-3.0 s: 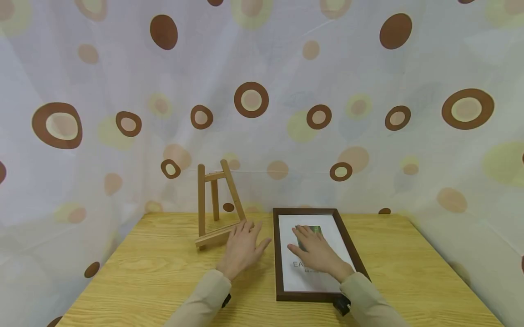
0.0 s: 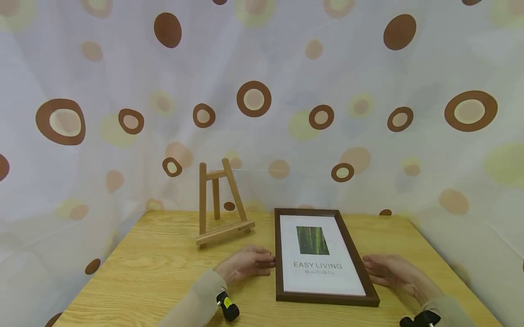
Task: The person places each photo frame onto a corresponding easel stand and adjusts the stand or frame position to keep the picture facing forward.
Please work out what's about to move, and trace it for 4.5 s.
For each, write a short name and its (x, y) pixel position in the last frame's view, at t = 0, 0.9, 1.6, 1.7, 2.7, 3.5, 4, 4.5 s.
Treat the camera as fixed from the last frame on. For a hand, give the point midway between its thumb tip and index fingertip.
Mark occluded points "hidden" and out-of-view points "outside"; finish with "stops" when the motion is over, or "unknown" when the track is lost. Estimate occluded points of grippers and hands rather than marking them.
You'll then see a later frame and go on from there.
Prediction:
brown wooden photo frame: (316, 251) (314, 248) (305, 243) (304, 240) (289, 215) (278, 208) (269, 205) (268, 201)
left hand: (278, 251) (279, 258) (270, 258) (270, 257) (254, 238) (245, 234) (237, 235) (235, 236)
right hand: (366, 255) (365, 262) (356, 259) (356, 258) (337, 244) (326, 237) (316, 235) (314, 230)

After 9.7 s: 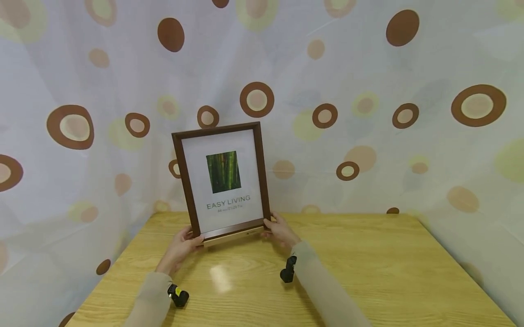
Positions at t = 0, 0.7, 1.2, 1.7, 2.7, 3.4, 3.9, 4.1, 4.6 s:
brown wooden photo frame: (224, 182) (231, 183) (240, 183) (250, 183) (277, 181) (287, 180) stops
small light wooden easel: (233, 236) (239, 238) (246, 239) (254, 240) (277, 238) (286, 236) stops
left hand: (211, 228) (214, 229) (222, 228) (231, 227) (254, 221) (263, 218) stops
right hand: (271, 213) (275, 218) (284, 223) (292, 224) (314, 224) (323, 224) stops

